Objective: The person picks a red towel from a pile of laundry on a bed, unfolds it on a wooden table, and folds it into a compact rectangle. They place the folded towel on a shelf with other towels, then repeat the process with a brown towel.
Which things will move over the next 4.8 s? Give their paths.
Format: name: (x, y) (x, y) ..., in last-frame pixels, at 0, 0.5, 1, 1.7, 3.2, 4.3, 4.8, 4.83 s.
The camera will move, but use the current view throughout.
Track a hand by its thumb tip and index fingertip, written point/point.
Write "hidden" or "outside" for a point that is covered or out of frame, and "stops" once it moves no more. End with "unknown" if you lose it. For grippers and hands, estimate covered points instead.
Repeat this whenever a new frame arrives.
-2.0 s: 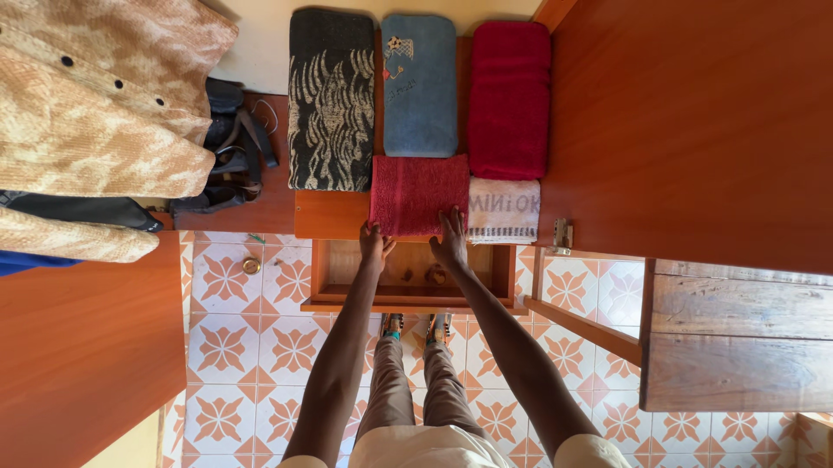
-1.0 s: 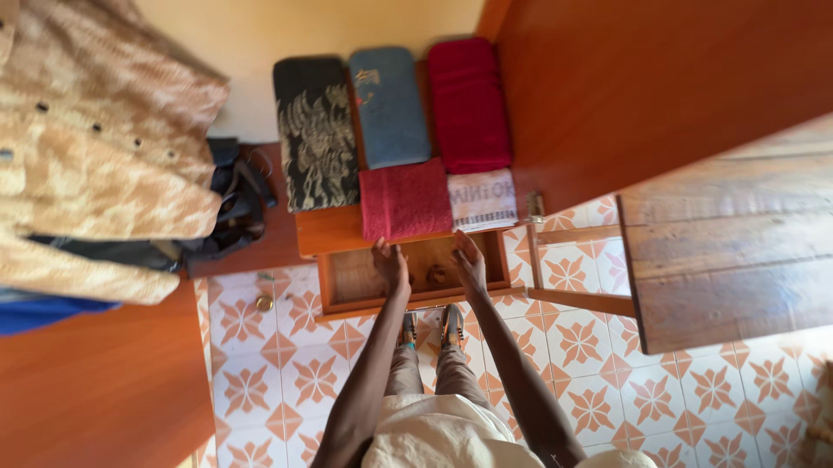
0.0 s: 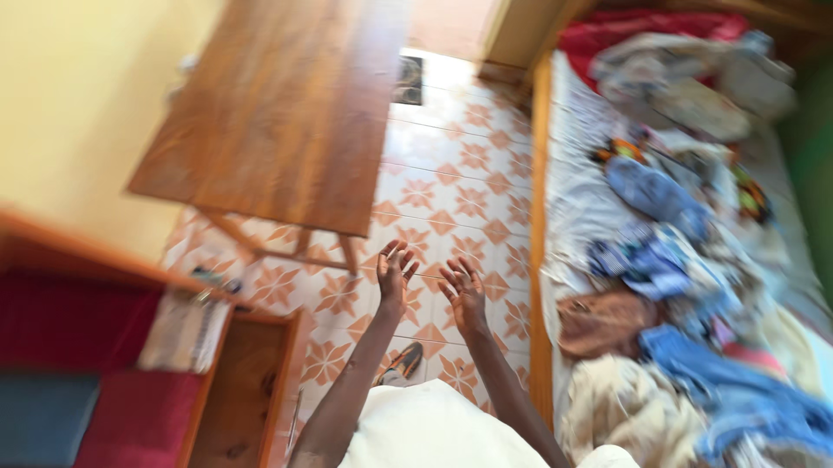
brown towel: (605, 324) (605, 324) (605, 324) (605, 324) (602, 319) (591, 276) (542, 230) (540, 225)
left hand: (400, 252)/(396, 243) (513, 256)/(514, 248) (562, 266)/(565, 262) (601, 255)/(601, 255) (593, 284)/(588, 285) (594, 234)/(598, 235) (547, 179)/(548, 181) (543, 173)/(545, 175)
right hand: (460, 272)/(461, 258) (553, 311)/(557, 302) (604, 315)/(608, 311) (635, 309)/(638, 308) (622, 315)/(616, 315) (631, 281)/(626, 278) (597, 221)/(594, 218) (594, 218)/(591, 214)

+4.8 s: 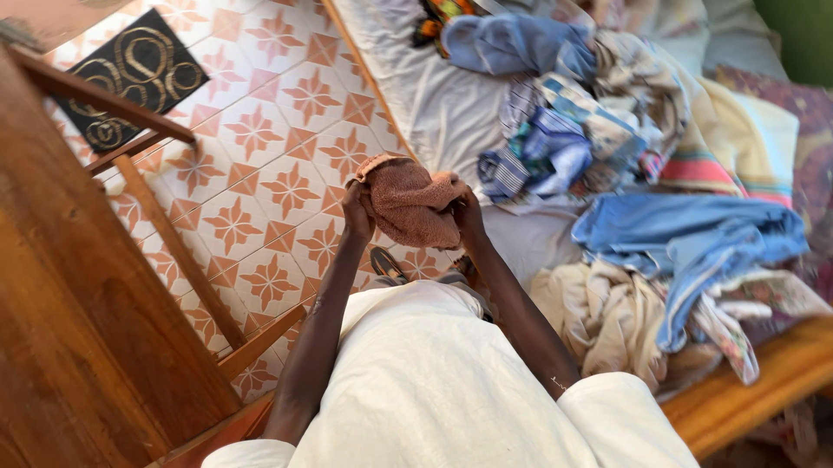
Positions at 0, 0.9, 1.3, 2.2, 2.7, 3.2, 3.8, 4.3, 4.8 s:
brown towel: (413, 203) (249, 177) (193, 204) (192, 297) (159, 282) (180, 268) (197, 265) (173, 254) (133, 226)
left hand: (362, 185)/(364, 188) (137, 212)/(149, 191) (107, 228)/(125, 217) (85, 331)/(91, 331) (78, 312)/(77, 315) (88, 303)/(115, 302) (96, 277)/(109, 279) (88, 250)/(78, 255) (114, 268)/(86, 300)
right hand: (453, 192)/(448, 185) (265, 143)/(265, 142) (151, 153)/(156, 159) (107, 269)/(94, 280) (175, 263)/(156, 273) (95, 243)/(105, 236) (66, 271)/(124, 275) (45, 276)/(85, 281) (38, 258)/(53, 263)

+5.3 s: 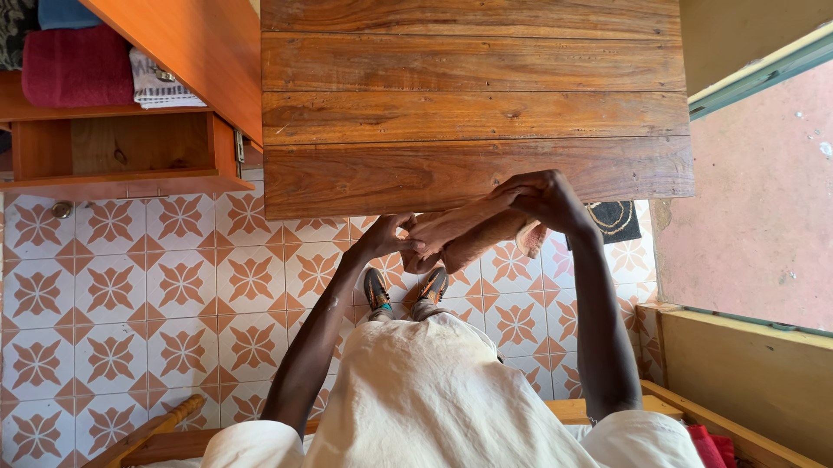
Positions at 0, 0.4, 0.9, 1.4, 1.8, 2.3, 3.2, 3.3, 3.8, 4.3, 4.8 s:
brown towel: (471, 229) (483, 226) (480, 219) (455, 215) (475, 202) (493, 199) (505, 154) (510, 148) (475, 130) (429, 100) (429, 0)
left hand: (421, 247)/(412, 232) (427, 256)/(429, 224) (386, 206)/(392, 208) (374, 186)/(378, 186) (467, 248)/(442, 199) (438, 182)/(452, 189) (505, 149)/(504, 143) (502, 161)/(504, 142) (447, 125)/(433, 91) outside outside
right hand: (512, 203)/(498, 191) (515, 190)/(504, 176) (533, 188)/(529, 171) (509, 191)/(502, 182) (504, 155)/(493, 149) (566, 154)/(567, 137) (457, 213)/(475, 191) (453, 217)/(469, 197) (506, 179)/(513, 162) (572, 115)/(568, 87) outside

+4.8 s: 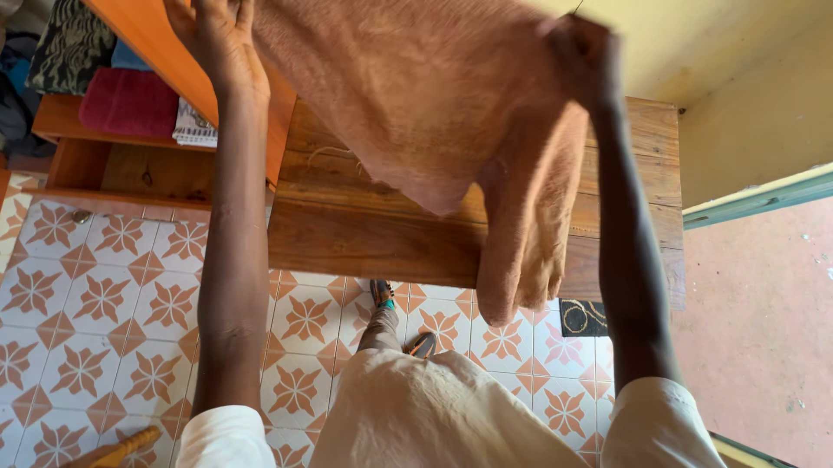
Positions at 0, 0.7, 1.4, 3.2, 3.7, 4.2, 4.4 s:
brown towel: (436, 110) (423, 152) (410, 173) hidden hidden (414, 2) (409, 42)
left hand: outside (387, 99)/(385, 93) (434, 165)/(420, 162) unknown
right hand: (556, 30)/(550, 32) (492, 155)/(491, 147) (466, 170)/(467, 165) unknown

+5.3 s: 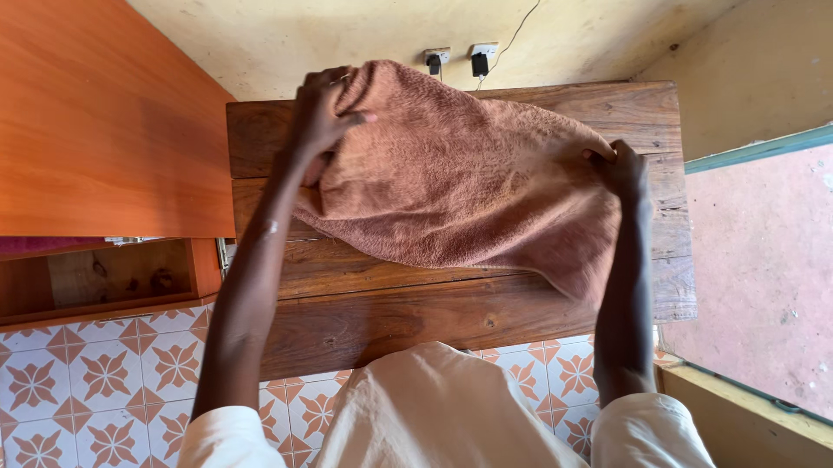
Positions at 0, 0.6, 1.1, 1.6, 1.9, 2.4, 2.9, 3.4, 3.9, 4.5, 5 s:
brown towel: (462, 175) (476, 181) (477, 185) (470, 206) (470, 211) (448, 232) (456, 225) (440, 230) (447, 213) (442, 223) (429, 230)
left hand: (373, 117)/(355, 91) (320, 173)/(300, 159) (311, 249)/(300, 240) (318, 256)/(308, 248) (330, 255)/(335, 249) (254, 307)/(258, 299) (272, 292)/(265, 282) (229, 241)/(215, 219) (293, 271)/(289, 258) (274, 328)/(279, 324) (274, 344)/(274, 319)
right hand: (580, 161)/(594, 154) (445, 211)/(446, 191) (368, 248)/(356, 229) (409, 314)/(378, 298) (404, 319)/(385, 312) (312, 212)/(293, 198) (336, 194)/(338, 190) (350, 127)/(343, 136) (346, 194)/(336, 180) (298, 247)/(296, 229) (278, 223)/(280, 219)

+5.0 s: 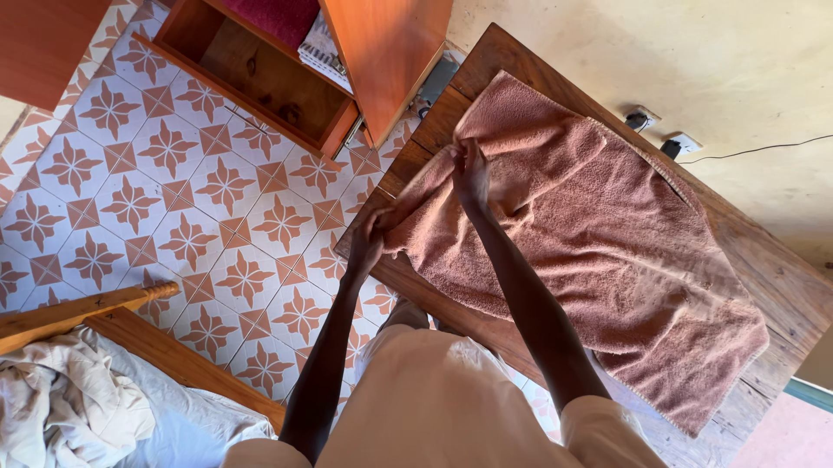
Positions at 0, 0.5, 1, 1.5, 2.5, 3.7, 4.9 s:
brown towel: (579, 247) (561, 245) (564, 244) (581, 260) (580, 256) (573, 256) (585, 264)
left hand: (374, 233)/(389, 214) (340, 211)/(336, 201) (368, 232)/(361, 214) (368, 247)/(376, 221) (465, 184)/(465, 169) (503, 126)/(505, 97) (644, 347)/(662, 337)
right hand: (456, 143)/(459, 142) (453, 198)/(454, 180) (524, 281)/(540, 263) (556, 303)/(578, 290) (547, 220)/(551, 210) (620, 191)/(653, 201) (691, 379)/(710, 368)

